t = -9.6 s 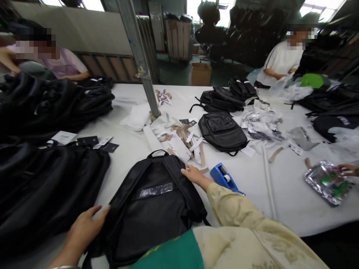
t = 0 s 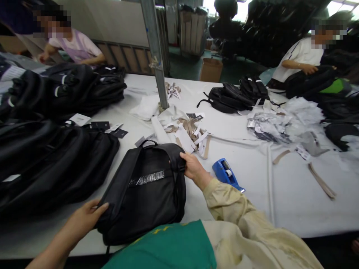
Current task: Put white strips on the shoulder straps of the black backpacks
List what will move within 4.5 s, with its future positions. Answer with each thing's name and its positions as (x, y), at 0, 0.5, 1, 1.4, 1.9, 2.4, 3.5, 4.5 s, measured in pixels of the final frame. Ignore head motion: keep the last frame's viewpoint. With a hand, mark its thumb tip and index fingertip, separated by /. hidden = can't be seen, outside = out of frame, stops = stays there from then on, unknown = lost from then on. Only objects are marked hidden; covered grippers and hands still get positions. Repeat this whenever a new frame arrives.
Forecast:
black backpack with plain straps: (146, 191) (148, 196) (145, 173) (152, 157) (139, 199) (142, 197) (142, 191) (141, 182)
right hand: (177, 156)/(174, 158) (161, 159)/(159, 157) (165, 184)/(164, 185) (160, 170)/(161, 172) (155, 171)/(158, 173) (161, 184)/(168, 186) (165, 179)/(158, 175) unknown

